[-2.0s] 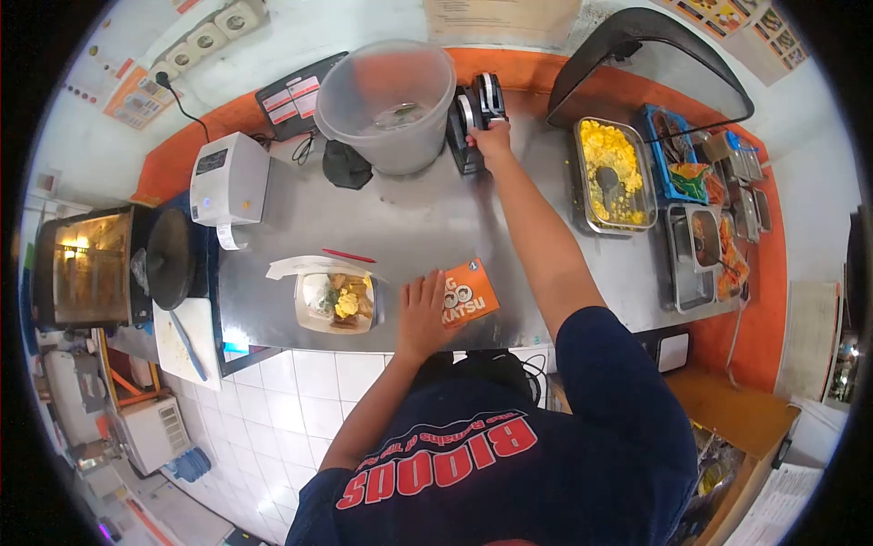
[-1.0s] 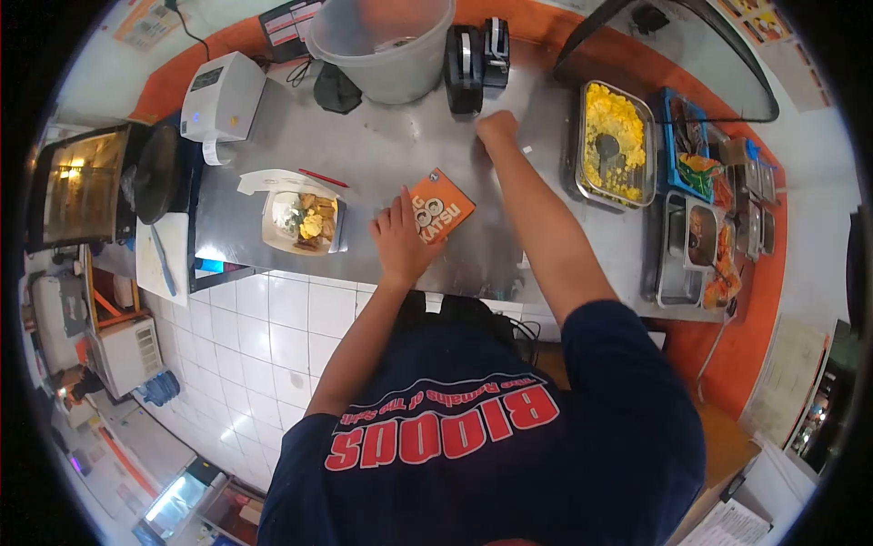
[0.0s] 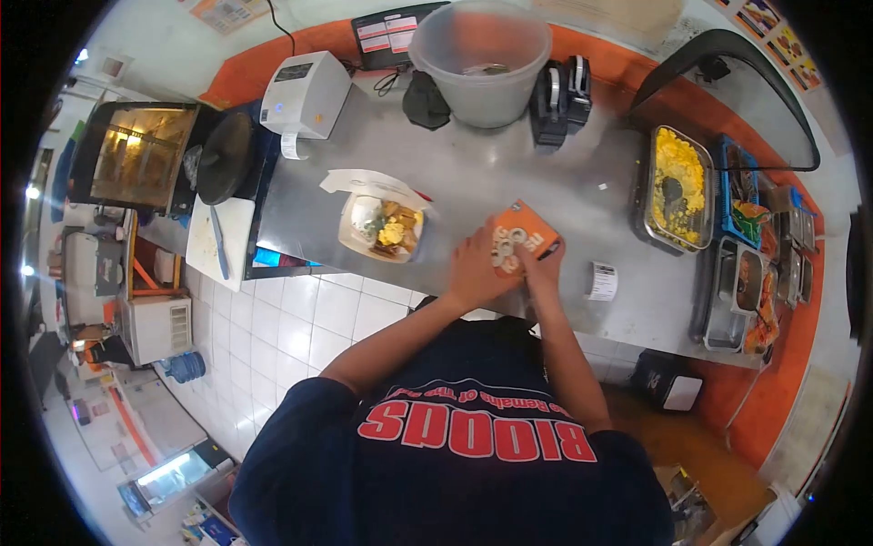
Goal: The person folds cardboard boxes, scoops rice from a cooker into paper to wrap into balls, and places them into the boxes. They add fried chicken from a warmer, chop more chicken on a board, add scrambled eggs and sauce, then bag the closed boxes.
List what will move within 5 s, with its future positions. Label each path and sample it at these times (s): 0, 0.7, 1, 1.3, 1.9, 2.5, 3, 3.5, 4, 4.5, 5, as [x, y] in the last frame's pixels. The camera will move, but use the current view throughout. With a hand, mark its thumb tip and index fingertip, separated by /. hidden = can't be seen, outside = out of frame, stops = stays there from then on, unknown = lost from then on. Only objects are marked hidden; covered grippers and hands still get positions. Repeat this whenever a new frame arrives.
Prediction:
orange Mang Katsu box: [381, 222] [378, 235] [381, 234] [382, 237] [375, 240] [379, 238] [384, 228] [389, 219] [391, 215] [381, 190] [394, 197]
left hand: [517, 278]/[488, 217] [324, 237]/[324, 227] [340, 234]/[338, 229] [336, 238]/[335, 232] [337, 260]/[339, 224] [347, 265]/[349, 243] [372, 253]/[375, 212] [385, 245]/[391, 209] [390, 244]/[395, 202] [389, 216]/[367, 167] [395, 216]/[370, 167]
right hand: [514, 245]/[550, 234] [416, 247]/[417, 231] [405, 239]/[411, 236] [403, 246]/[414, 247] [383, 276]/[399, 234] [397, 270]/[392, 241] [407, 238]/[411, 218] [559, 105]/[577, 106] [563, 132]/[570, 137] [398, 189]/[405, 185] [407, 210]/[430, 209]

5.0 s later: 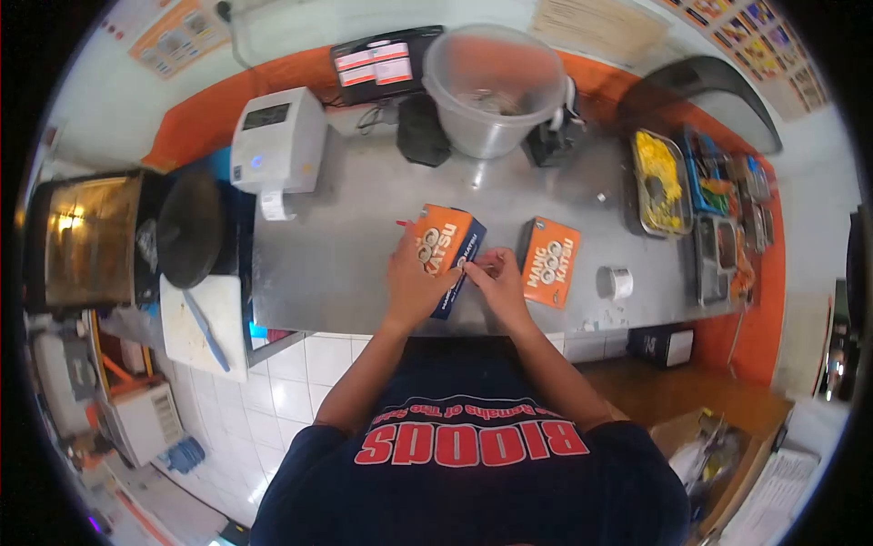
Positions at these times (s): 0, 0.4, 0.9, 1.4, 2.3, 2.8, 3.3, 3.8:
orange Mang Katsu box: [550, 262] [579, 329] [604, 400] [618, 453] hidden hidden hidden hidden
orange Mang Katsu box: [443, 253] [558, 257] [562, 289] [618, 487] [649, 503] stops
clear plastic bag: hidden hidden hidden hidden hidden [670, 483] [677, 523] outside
left hand: [459, 274]/[413, 224] [543, 291]/[531, 230] [534, 295]/[542, 276] [606, 484]/[637, 467] [683, 487]/[680, 486] [671, 484]/[675, 480] [696, 517]/[695, 515] outside
right hand: [465, 265]/[483, 258] [573, 252]/[578, 240] [573, 306]/[567, 291] [611, 496]/[619, 479] [601, 526]/[595, 518] outside/[516, 541] outside outside

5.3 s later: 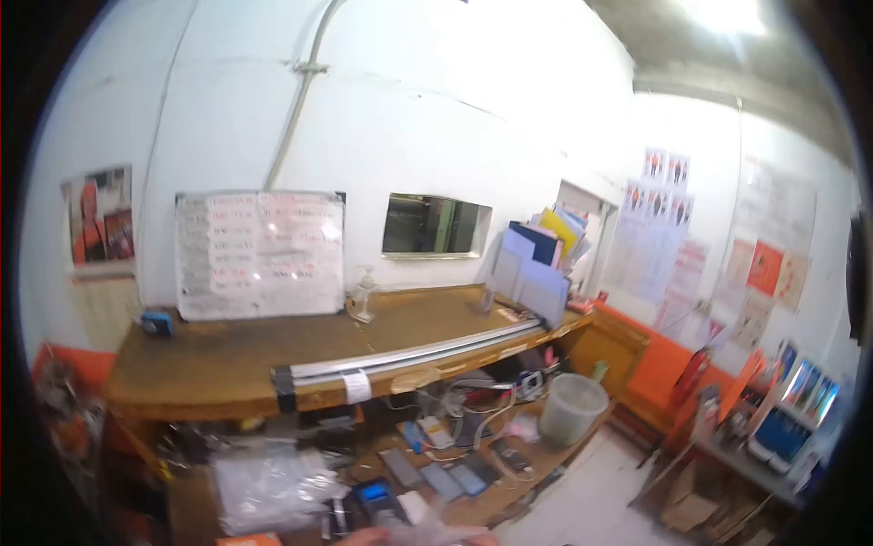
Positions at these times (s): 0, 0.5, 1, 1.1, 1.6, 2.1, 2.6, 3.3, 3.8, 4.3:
clear plastic bag: [434, 532] [416, 526] [371, 521] [371, 514] [362, 541] [379, 535] [374, 522] [348, 529] outside outside
left hand: [389, 529]/[394, 524] [353, 531]/[357, 532] [383, 535]/[378, 532] [379, 539]/[374, 537] outside [306, 525]/[298, 526] [315, 519]/[310, 519] outside outside outside
right hand: [455, 537]/[445, 528] [470, 514]/[465, 508] [382, 540]/[384, 538] [379, 536]/[381, 535] [383, 538]/[382, 538] [438, 524]/[444, 522] [439, 520]/[446, 522] [379, 520]/[389, 517] [337, 533]/[329, 518] [295, 520]/[287, 507]

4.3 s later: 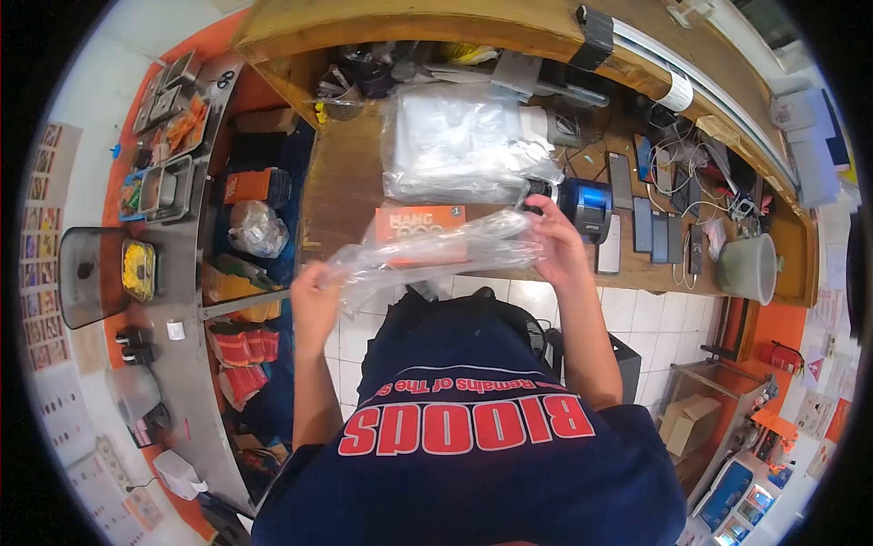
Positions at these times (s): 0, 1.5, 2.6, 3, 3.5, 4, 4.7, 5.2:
orange Mang Katsu box: [421, 235] [501, 253] [367, 246] [372, 229] [378, 212] [372, 197] [343, 203] [363, 204]
clear plastic bag: [434, 254] [362, 229] [343, 207] [310, 195] [302, 198] [351, 213] [362, 228] [373, 214]
left hand: [347, 277]/[335, 273] [316, 229]/[320, 205] [315, 222]/[311, 216] [321, 223]/[308, 223] [299, 216]/[282, 209] [353, 242]/[325, 227] [317, 214]/[306, 203] [344, 209]/[340, 198]
right hand: [540, 227]/[530, 200] [530, 275]/[524, 252] [388, 243]/[394, 226] [388, 235]/[402, 214] [402, 216]/[404, 208] [399, 205]/[393, 202] [395, 220]/[426, 206] [433, 203]/[438, 211]

